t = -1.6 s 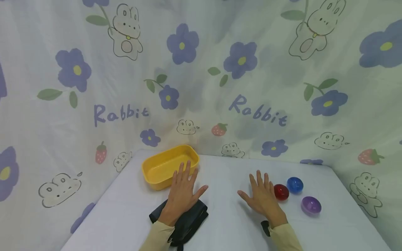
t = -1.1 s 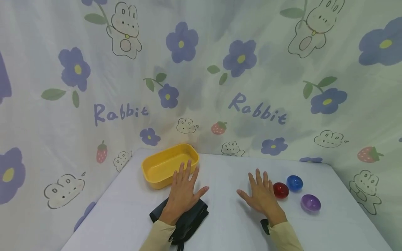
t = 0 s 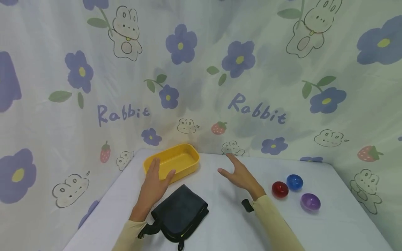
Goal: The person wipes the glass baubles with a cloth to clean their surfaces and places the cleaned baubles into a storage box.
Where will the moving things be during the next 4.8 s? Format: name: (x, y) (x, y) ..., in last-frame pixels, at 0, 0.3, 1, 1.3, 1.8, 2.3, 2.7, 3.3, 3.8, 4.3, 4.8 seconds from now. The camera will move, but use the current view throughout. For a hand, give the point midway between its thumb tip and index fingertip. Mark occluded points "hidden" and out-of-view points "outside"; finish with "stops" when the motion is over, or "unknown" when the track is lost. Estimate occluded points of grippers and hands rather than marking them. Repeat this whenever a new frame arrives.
yellow plastic storage box: (172, 163) (172, 163) (172, 163) (172, 163) (172, 165) (173, 166) (176, 165) (182, 165) (189, 166) (196, 166) (206, 166)
left hand: (158, 166) (144, 167) (146, 174) (150, 176) (150, 176) (152, 178) (155, 177) (160, 178) (166, 178) (173, 176) (182, 175)
right hand: (217, 162) (207, 157) (197, 158) (194, 159) (185, 160) (187, 163) (189, 165) (194, 166) (201, 167) (208, 169) (218, 170)

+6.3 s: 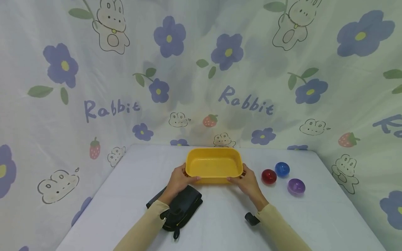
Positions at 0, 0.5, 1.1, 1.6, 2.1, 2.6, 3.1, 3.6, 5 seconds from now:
left hand: (189, 173) (190, 173) (190, 173) (190, 173) (190, 173) (190, 173) (190, 173) (190, 173) (160, 194)
right hand: (227, 171) (228, 171) (230, 171) (245, 168) (277, 171) (295, 180) (296, 186) (293, 187) (292, 188)

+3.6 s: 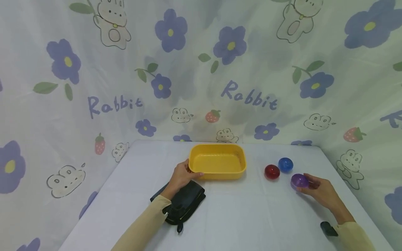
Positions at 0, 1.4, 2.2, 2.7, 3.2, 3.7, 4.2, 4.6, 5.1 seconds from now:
dark gray folded cloth: (184, 202) (184, 202) (178, 197) (181, 192) (187, 180) (197, 172) (205, 168) stops
purple glass bauble: (299, 182) (299, 184) (296, 186) (287, 181) (268, 172) (249, 165) (229, 164) (224, 163) (221, 165)
left hand: (192, 169) (163, 189) (162, 186) (167, 178) (175, 168) (185, 159) (196, 157) (205, 162) (206, 163)
right hand: (296, 183) (295, 184) (293, 187) (283, 181) (266, 173) (244, 166) (223, 166) (218, 165) (216, 167)

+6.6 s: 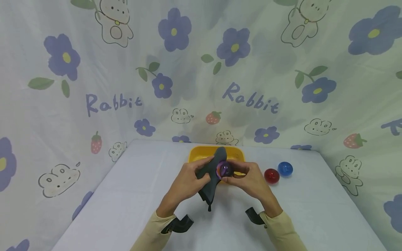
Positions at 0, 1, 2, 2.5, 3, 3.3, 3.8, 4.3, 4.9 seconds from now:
dark gray folded cloth: (211, 176) (210, 178) (210, 181) (211, 181) (211, 181) (210, 181) (210, 183) (213, 184) (214, 184)
right hand: (218, 172) (216, 173) (218, 171) (219, 172) (218, 177) (216, 180) (216, 179) (216, 175) (220, 170)

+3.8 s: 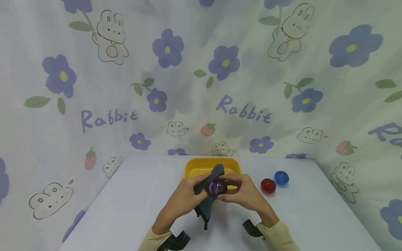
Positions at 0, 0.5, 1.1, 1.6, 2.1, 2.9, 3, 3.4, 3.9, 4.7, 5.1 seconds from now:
purple glass bauble: (218, 188) (217, 185) (222, 180) (221, 182) (218, 186) (215, 187) (216, 186) (217, 183) (219, 181) (218, 187) (215, 188)
right hand: (212, 189) (212, 186) (216, 181) (215, 182) (211, 188) (209, 188) (210, 187) (212, 183) (213, 181) (211, 189) (209, 190)

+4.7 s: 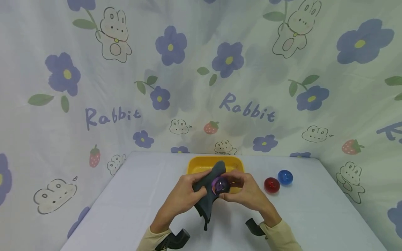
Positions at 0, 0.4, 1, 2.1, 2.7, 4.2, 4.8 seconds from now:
right hand: (214, 188) (212, 189) (214, 183) (214, 185) (212, 188) (217, 180) (215, 185)

